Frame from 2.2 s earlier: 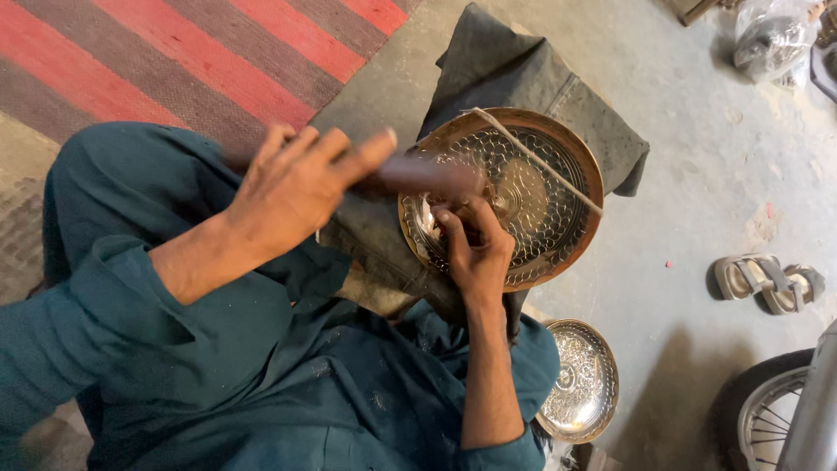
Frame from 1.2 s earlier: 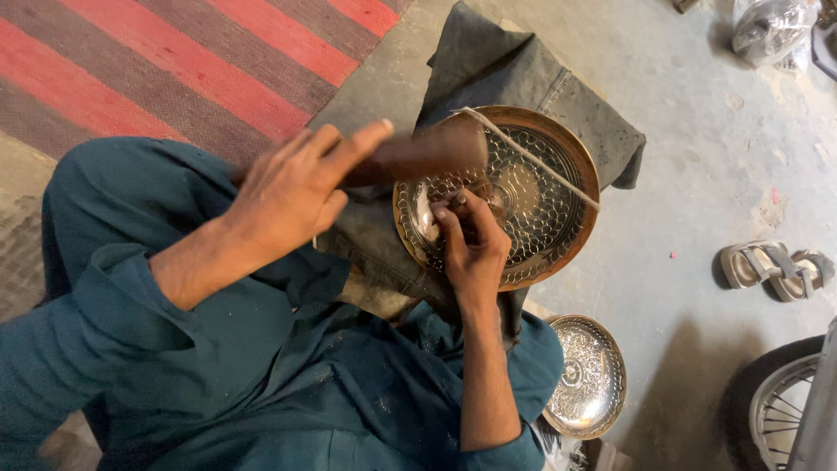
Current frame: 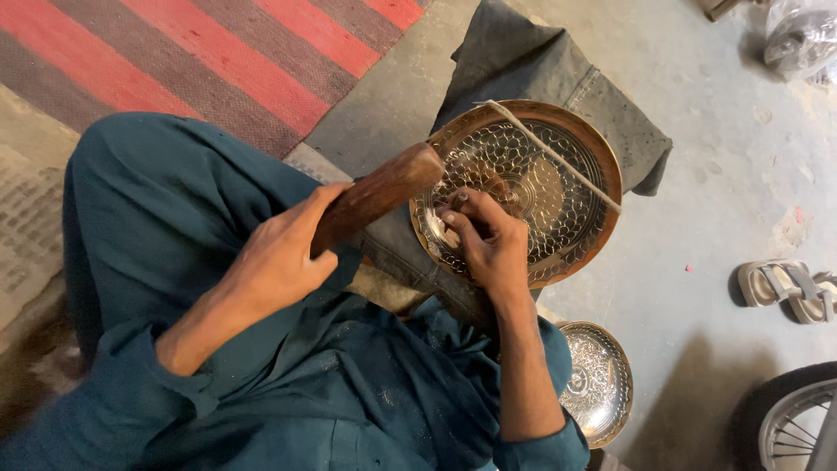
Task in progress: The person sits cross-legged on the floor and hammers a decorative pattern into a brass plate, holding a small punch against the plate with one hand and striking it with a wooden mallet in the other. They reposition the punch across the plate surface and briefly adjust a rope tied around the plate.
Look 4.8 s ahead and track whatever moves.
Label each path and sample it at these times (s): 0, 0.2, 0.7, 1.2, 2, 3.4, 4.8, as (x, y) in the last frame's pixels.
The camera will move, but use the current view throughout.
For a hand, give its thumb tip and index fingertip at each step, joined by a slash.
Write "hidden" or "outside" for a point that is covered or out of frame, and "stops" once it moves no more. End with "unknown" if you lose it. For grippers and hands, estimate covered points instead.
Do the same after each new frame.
wooden mallet: (356, 209) (345, 200) (351, 194) (355, 188) (347, 188) (339, 208) (350, 205)
left hand: (332, 251)/(343, 185) (327, 231)/(356, 163) (332, 201)/(375, 156) (337, 212)/(372, 149) (330, 191)/(376, 150) (331, 254)/(334, 185) (333, 221)/(370, 167)

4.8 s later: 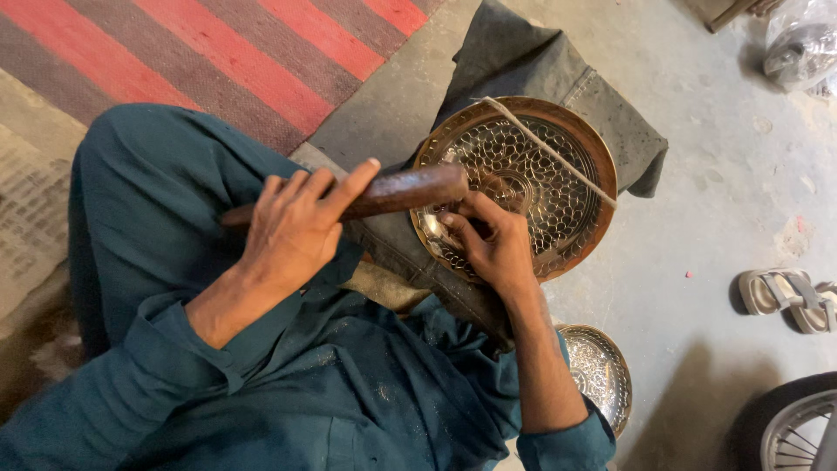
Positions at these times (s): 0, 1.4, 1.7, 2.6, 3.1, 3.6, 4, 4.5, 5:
left hand: (334, 216)/(371, 163) (335, 214)/(366, 155) (334, 215)/(372, 160) (340, 229)/(350, 155) (336, 245)/(347, 167) (345, 250)/(361, 174) (348, 236)/(376, 167) (347, 227)/(370, 159) (338, 217)/(378, 172)

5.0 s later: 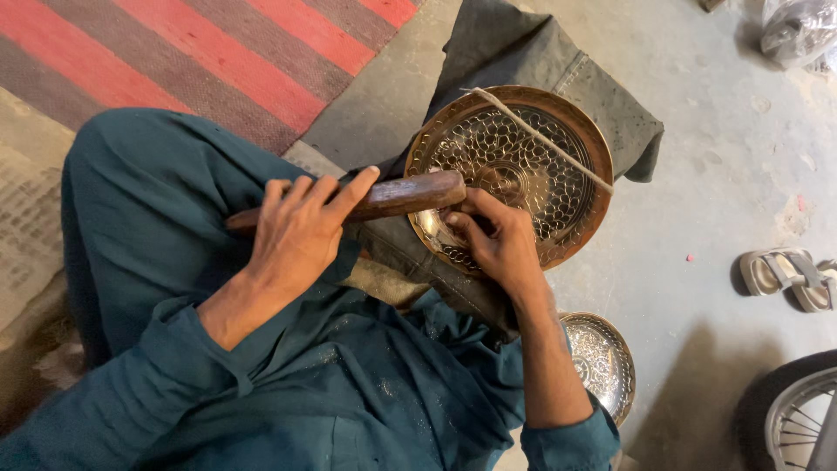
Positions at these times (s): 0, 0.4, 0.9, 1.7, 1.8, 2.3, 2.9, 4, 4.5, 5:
wooden mallet: (351, 204) (349, 203) (355, 188) (361, 216) (360, 225) (351, 222) (340, 207) (356, 213) (356, 211) (352, 206)
left hand: (334, 214)/(371, 167) (335, 215)/(371, 164) (343, 219)/(358, 151) (350, 255)/(352, 183) (349, 264)/(350, 193) (333, 248)/(356, 189) (334, 246)/(335, 171) (340, 231)/(365, 173) (341, 234)/(369, 174) (338, 225)/(367, 166)

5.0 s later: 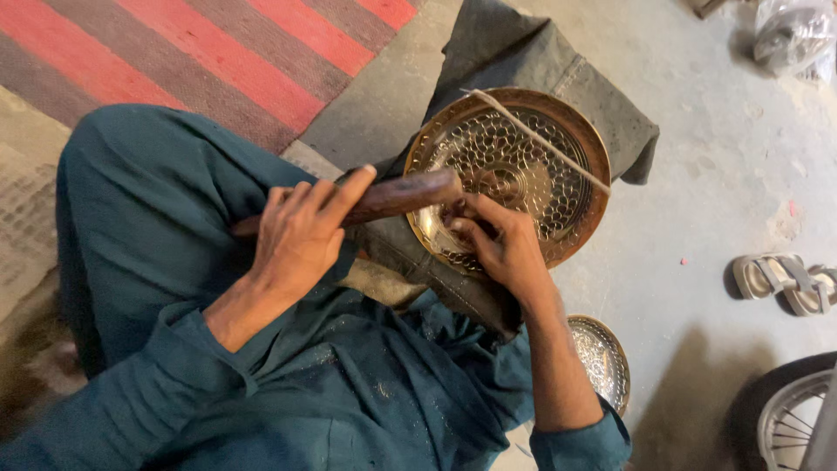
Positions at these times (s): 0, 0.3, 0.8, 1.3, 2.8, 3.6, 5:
wooden mallet: (351, 207) (358, 197) (353, 205) (368, 228) (323, 313) (325, 303) (325, 303)
small metal punch: (459, 207) (460, 208) (457, 205) (454, 201) (618, 264) hidden hidden
brass plate with honeycomb pattern: (506, 182) (506, 182) (506, 182) (506, 182) (506, 182) (481, 192) (465, 193)
left hand: (337, 226)/(366, 167) (348, 233)/(359, 162) (339, 221)/(373, 168) (361, 263)/(364, 192) (340, 329)/(337, 263) (386, 202)/(379, 191) (418, 125)/(425, 73)
right hand: (457, 227)/(456, 201) (459, 226)/(458, 199) (460, 225)/(456, 203) (456, 221)/(453, 196) (605, 247)/(613, 248) (498, 248)/(495, 241) (482, 241)/(477, 239)

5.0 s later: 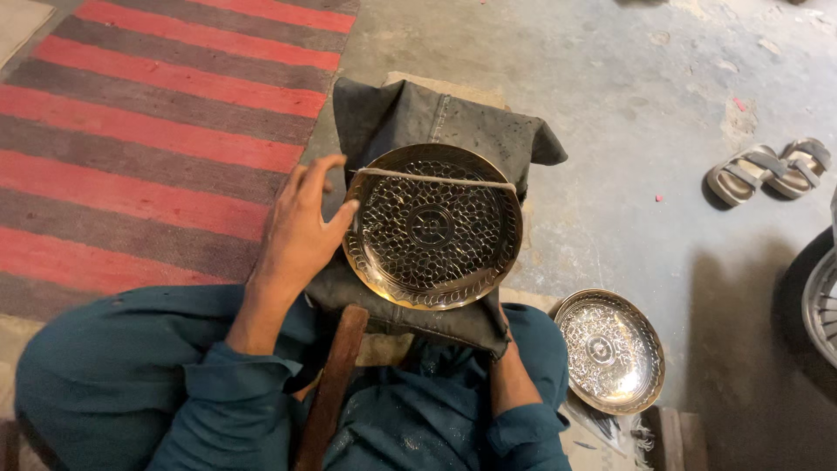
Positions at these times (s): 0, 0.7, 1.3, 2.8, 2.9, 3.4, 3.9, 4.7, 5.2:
wooden mallet: (331, 390) (331, 390) (331, 390) (331, 390) (331, 390) (331, 390) (331, 390) (312, 347) (317, 300)
small metal punch: hidden hidden hidden hidden hidden hidden (509, 305) (450, 250) (451, 254)
thin rope: (435, 179) (417, 173) (460, 197) (458, 191) (459, 191) (455, 191) stops
left hand: (353, 203)/(339, 160) (345, 193)/(347, 194) (382, 166)/(381, 156) (379, 170)/(385, 166) (378, 171)/(382, 171) (372, 182)/(372, 166) (375, 196)/(369, 159) (330, 383)/(320, 350) (327, 337)/(311, 285)
right hand: (464, 262)/(460, 261) (488, 234)/(483, 236) (544, 229)/(551, 232) (457, 223)/(451, 221) (455, 234)/(449, 233) (508, 256)/(510, 256) (522, 297)/(517, 284) (440, 253)/(443, 237) (448, 258)/(450, 243)

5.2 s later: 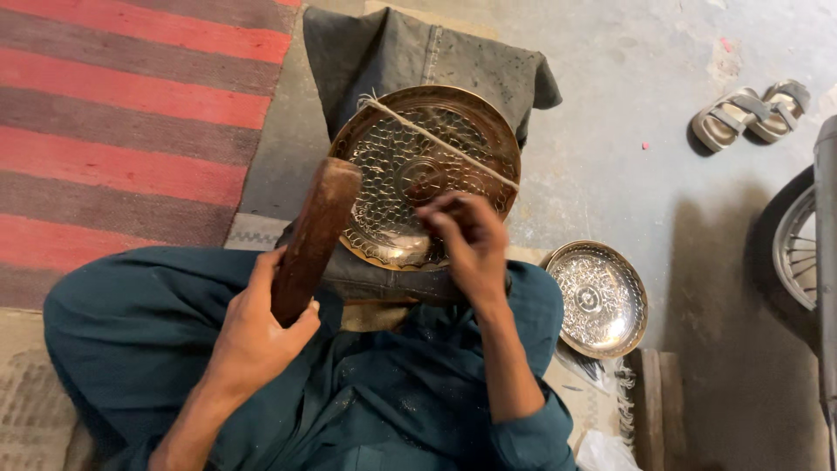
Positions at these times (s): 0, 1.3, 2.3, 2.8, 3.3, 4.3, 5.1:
wooden mallet: (301, 268) (358, 402) stops
thin rope: (442, 143) (440, 158) (418, 169) (408, 182) (415, 211) (427, 117) (441, 138)
left hand: (314, 306)/(292, 252) (373, 91)/(353, 109) (303, 141)/(279, 140) (319, 153)/(311, 144) (321, 81)/(322, 105) (347, 80)/(339, 75) (363, 82)/(346, 105)
right hand: (440, 216)/(441, 200) (489, 154)/(473, 155) (457, 185)/(441, 188) (449, 166)/(436, 169) (467, 176)/(456, 178) (465, 131)/(455, 133) (547, 139)/(529, 137)

